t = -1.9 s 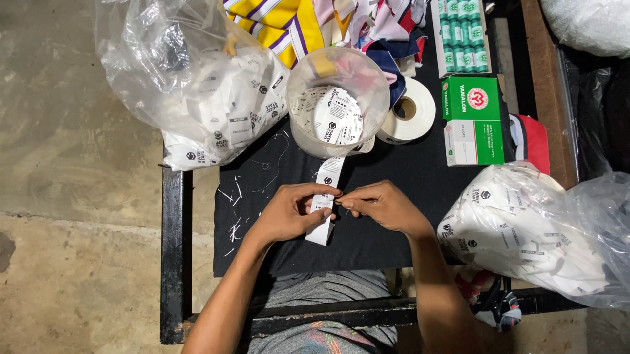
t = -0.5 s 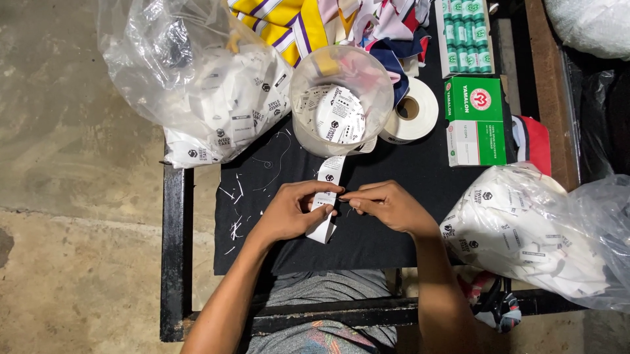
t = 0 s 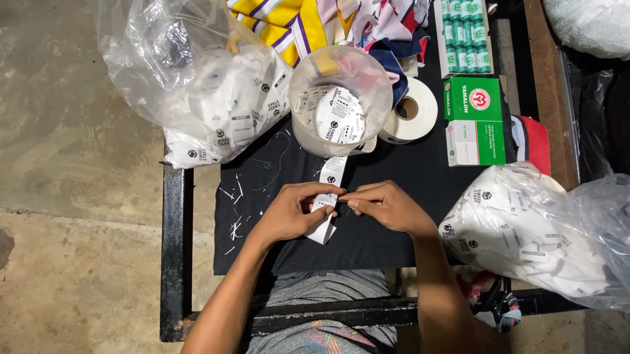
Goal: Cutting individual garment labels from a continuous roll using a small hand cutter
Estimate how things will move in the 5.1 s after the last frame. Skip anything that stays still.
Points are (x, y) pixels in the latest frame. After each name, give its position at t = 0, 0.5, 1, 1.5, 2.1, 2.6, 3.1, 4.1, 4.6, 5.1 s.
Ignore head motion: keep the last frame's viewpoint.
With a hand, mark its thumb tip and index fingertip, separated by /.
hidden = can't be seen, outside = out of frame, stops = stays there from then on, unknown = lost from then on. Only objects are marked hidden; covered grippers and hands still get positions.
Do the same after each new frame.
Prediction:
right hand: (350, 200)/(336, 198) (348, 200)/(335, 200) (349, 202)/(335, 201) (347, 202)/(335, 202) (345, 204)/(332, 202) (346, 205)/(333, 205) (344, 204)/(333, 209) (341, 202)/(350, 219) (344, 202)/(338, 213) (346, 203)/(334, 206)

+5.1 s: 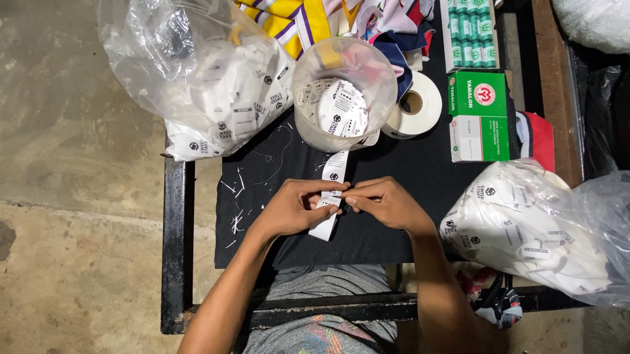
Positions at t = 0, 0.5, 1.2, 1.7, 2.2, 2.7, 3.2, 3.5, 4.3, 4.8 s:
right hand: (349, 198)/(336, 200) (344, 197)/(343, 211) (344, 196)/(350, 214) (343, 198)/(348, 215) (343, 199)/(340, 212) (344, 200)/(332, 203) (345, 200)/(331, 199) (344, 200)/(331, 200) (357, 200)/(343, 194) unknown

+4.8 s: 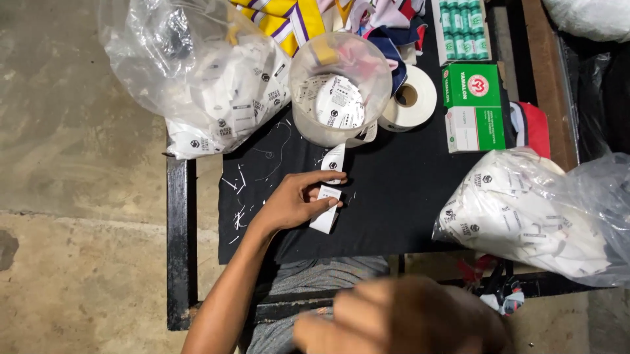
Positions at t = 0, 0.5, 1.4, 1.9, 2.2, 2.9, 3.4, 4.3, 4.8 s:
small red and black thread snips: hidden hidden (363, 187) (350, 184) (356, 180) (341, 174) (346, 179) stops
white printed garment label: (325, 210) (325, 210) (319, 211) (319, 215) (319, 209) (315, 199) stops
roll of white label ribbon with loose end: (334, 161) (334, 162) (323, 154) stops
left hand: (335, 202)/(345, 177) (336, 203)/(345, 178) (326, 204)/(326, 176) (327, 206)/(332, 166) (327, 197)/(327, 185) (326, 178)/(329, 174) (329, 179)/(334, 179) stops

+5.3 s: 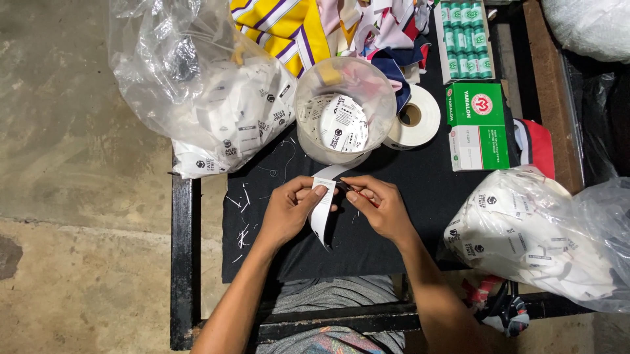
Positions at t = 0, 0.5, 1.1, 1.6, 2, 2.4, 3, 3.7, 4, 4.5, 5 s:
small red and black thread snips: (349, 190) (352, 186) (352, 186) (350, 187) (352, 183) (413, 166) (412, 165) (424, 163) (428, 162) (378, 192) (373, 194)
white printed garment label: (321, 210) (314, 186) (361, 99) (347, 122) (343, 124) stops
roll of white label ribbon with loose end: (332, 172) (332, 172) (332, 172) (332, 172) (332, 172) (331, 177) (356, 182) (369, 197) (369, 201) (360, 213) (346, 193)
left hand: (328, 188)/(332, 184) (315, 177)/(318, 176) (367, 100)/(365, 105) (358, 119)/(348, 119) (359, 109)/(357, 103) (305, 167)/(295, 163) (341, 224)/(330, 228) (356, 277)/(348, 277) (353, 279)/(341, 275) (342, 250)/(321, 253) (334, 210)/(319, 200)
right hand: (348, 194)/(342, 180) (350, 192)/(345, 180) (351, 191)/(345, 181) (350, 194)/(344, 183) (353, 189)/(349, 179) (392, 161)/(391, 149) (392, 160)/(392, 147) (404, 160)/(422, 135) (408, 160)/(438, 133) (358, 208)/(357, 208) (348, 203)/(349, 198)

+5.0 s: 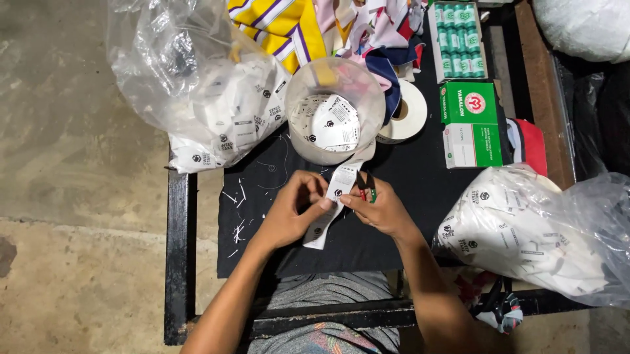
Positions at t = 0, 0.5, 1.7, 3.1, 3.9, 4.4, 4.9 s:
small red and black thread snips: (368, 189) (368, 183) (346, 201) stops
left hand: (328, 204)/(314, 194) (331, 213)/(336, 200) (334, 215)/(340, 189) stops
right hand: (343, 198)/(344, 193) (348, 184)/(343, 174) (353, 205)/(337, 200) (356, 203)/(336, 197) (353, 202)/(338, 198) stops

